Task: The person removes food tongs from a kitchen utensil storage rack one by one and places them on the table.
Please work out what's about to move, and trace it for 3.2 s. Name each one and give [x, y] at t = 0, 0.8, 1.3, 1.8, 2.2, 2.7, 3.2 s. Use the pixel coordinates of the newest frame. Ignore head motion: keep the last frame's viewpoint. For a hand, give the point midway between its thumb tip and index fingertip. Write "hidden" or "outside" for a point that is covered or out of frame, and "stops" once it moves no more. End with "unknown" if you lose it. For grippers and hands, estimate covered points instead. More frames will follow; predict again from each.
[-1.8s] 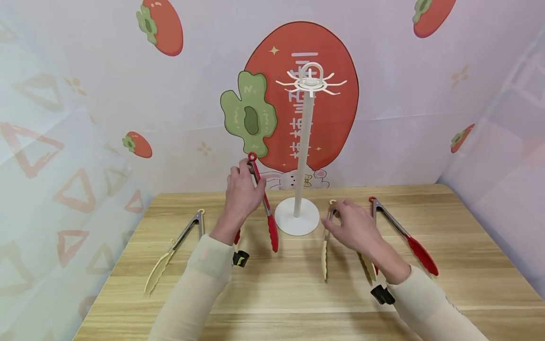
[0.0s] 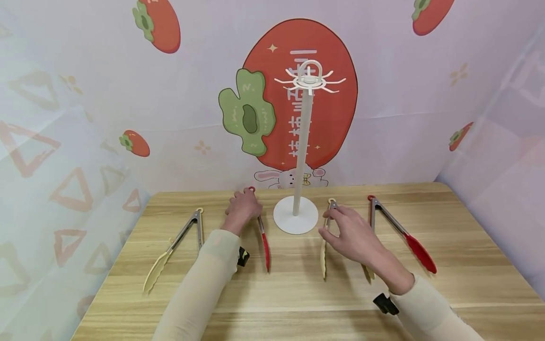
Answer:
left hand: [249, 200] [247, 206] [248, 208] [248, 208] [252, 207] [249, 199] [239, 205]
right hand: [319, 225] [323, 226] [327, 226] [330, 228] [331, 227] [336, 225] [339, 225]

